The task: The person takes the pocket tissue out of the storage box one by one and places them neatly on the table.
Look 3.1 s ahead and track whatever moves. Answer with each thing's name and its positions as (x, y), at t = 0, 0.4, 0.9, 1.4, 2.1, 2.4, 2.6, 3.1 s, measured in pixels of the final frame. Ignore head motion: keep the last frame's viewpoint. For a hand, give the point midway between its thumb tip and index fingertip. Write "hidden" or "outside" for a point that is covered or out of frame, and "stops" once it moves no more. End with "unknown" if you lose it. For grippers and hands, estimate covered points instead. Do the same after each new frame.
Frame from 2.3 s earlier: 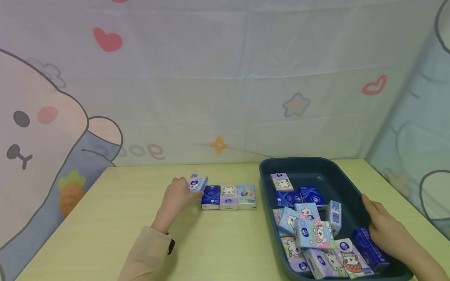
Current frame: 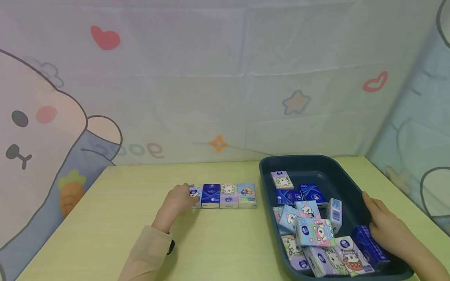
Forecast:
left hand: (194, 192) (193, 191) (198, 185) (228, 172) (263, 177) (279, 180) (280, 177) (279, 176)

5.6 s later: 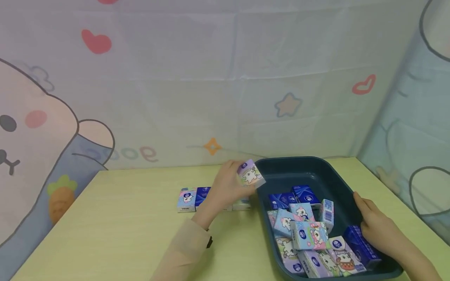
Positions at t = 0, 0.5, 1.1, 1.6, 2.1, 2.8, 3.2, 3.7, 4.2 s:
lilac cartoon tissue pack: (251, 175) (239, 195) (245, 218) (245, 219) (243, 219) (243, 219) (244, 224) stops
left hand: (247, 172) (237, 192) (242, 212) (242, 213) (241, 213) (240, 213) (245, 207) (269, 189) (269, 188)

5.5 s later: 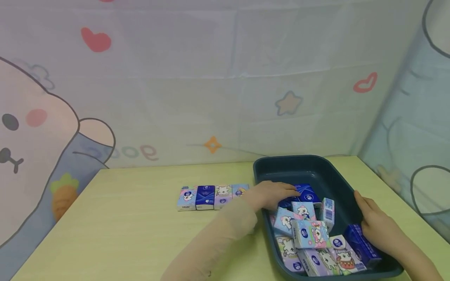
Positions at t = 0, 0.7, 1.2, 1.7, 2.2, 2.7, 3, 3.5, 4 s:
dark blue tissue pack: (285, 201) (283, 198) (283, 188) (274, 191) (259, 199) (239, 208) (231, 211) (225, 214) (224, 217)
left hand: (285, 198) (276, 194) (277, 184) (270, 187) (257, 194) (238, 203) (230, 207) (224, 208) (223, 211)

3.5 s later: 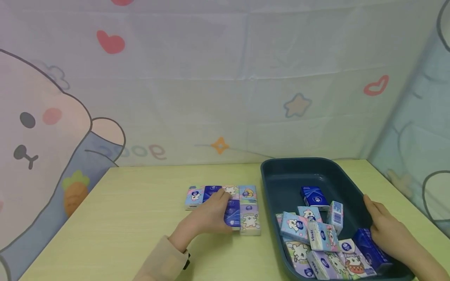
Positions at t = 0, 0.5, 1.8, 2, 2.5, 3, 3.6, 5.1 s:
left hand: (230, 209) (230, 211) (230, 213) (230, 213) (235, 209) (263, 195) (294, 195) (307, 192)

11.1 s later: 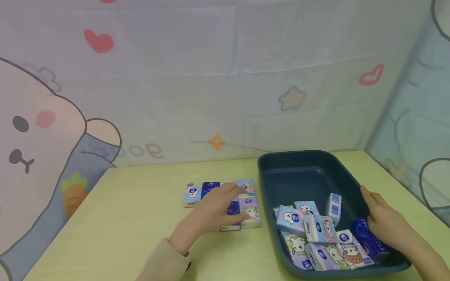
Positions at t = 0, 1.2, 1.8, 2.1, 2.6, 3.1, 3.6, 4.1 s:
light blue and pink cartoon tissue pack: (291, 220) (295, 221) (296, 221) (295, 218) (296, 211) (284, 204) (236, 200) (204, 205)
left hand: (245, 201) (290, 215) (291, 218) (289, 215) (286, 208) (275, 202) (232, 199) (202, 206)

